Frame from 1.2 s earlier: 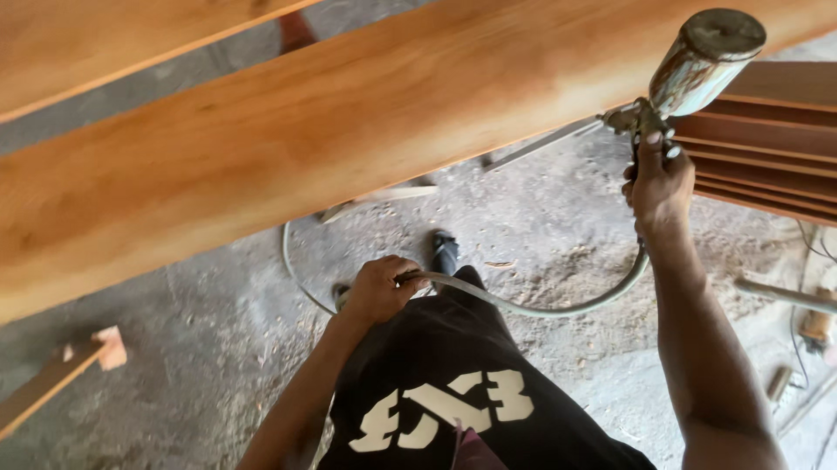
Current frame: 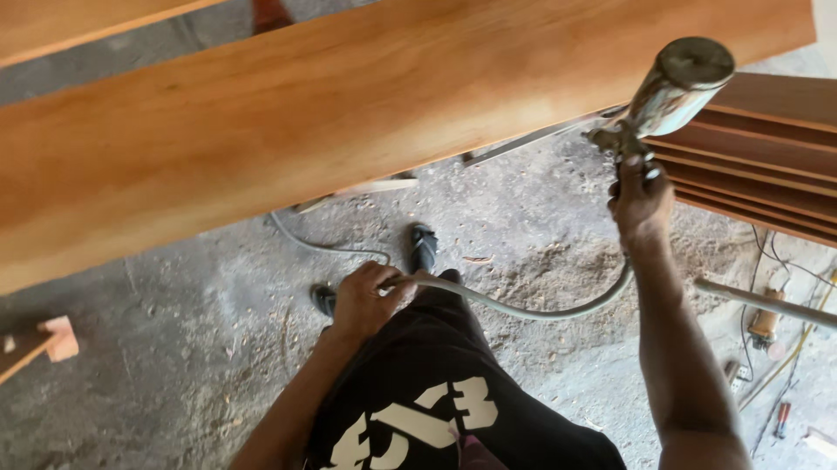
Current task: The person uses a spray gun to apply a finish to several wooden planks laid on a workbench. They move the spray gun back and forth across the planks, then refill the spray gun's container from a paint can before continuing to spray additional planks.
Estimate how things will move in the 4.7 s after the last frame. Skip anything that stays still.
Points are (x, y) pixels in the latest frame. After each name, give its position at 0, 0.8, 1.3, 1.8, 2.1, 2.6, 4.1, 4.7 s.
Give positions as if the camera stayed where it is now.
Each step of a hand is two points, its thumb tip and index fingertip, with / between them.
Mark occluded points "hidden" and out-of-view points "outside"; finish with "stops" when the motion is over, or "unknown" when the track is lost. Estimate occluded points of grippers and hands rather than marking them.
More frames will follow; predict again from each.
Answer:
metal spray gun with cup: (647, 117) (32, 231) outside (355, 185) (550, 162) (787, 109) outside (128, 99)
grey air hose: (487, 302) (162, 453) (169, 445) (313, 370) (422, 330) (555, 269) (166, 421) (210, 361)
left hand: (410, 287)/(402, 277) outside (139, 461)/(132, 465) (255, 342)/(242, 333) (365, 300)/(354, 290) (487, 268)/(485, 255) (109, 443)/(98, 443) (159, 379)/(145, 371)
right hand: (638, 157)/(621, 177) (49, 256)/(79, 268) (7, 290)/(35, 299) (363, 222)/(370, 237) (539, 195)/(532, 210) (771, 122)/(742, 147) (19, 255)/(53, 265) (141, 129)/(169, 148)

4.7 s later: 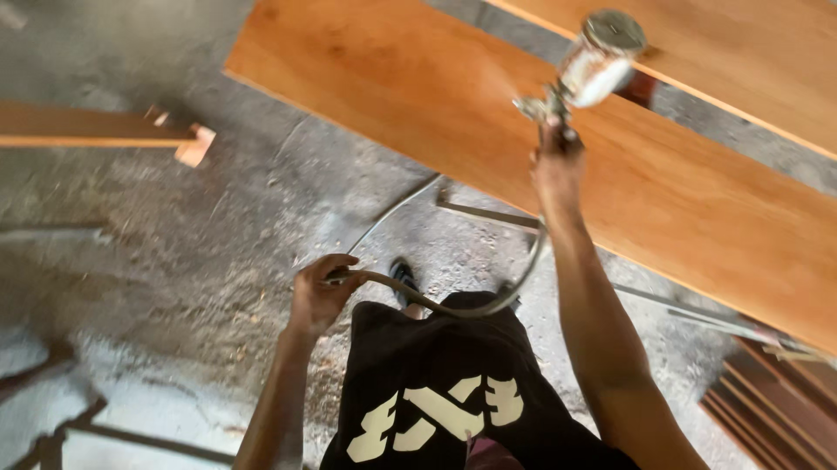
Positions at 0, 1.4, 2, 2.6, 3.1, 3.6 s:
metal spray gun with cup: (570, 91) (763, 225) (660, 176) outside outside outside
grey air hose: (421, 299) (553, 335) (420, 280) (280, 207) (105, 130) (49, 4)
left hand: (365, 276)/(358, 261) (527, 334)/(521, 307) (368, 241)/(378, 233) (193, 200)/(193, 182) (62, 141)/(50, 114) outside
right hand: (555, 114)/(543, 136) (730, 268)/(710, 257) (616, 226)/(605, 216) (406, 18)/(411, 4) outside outside

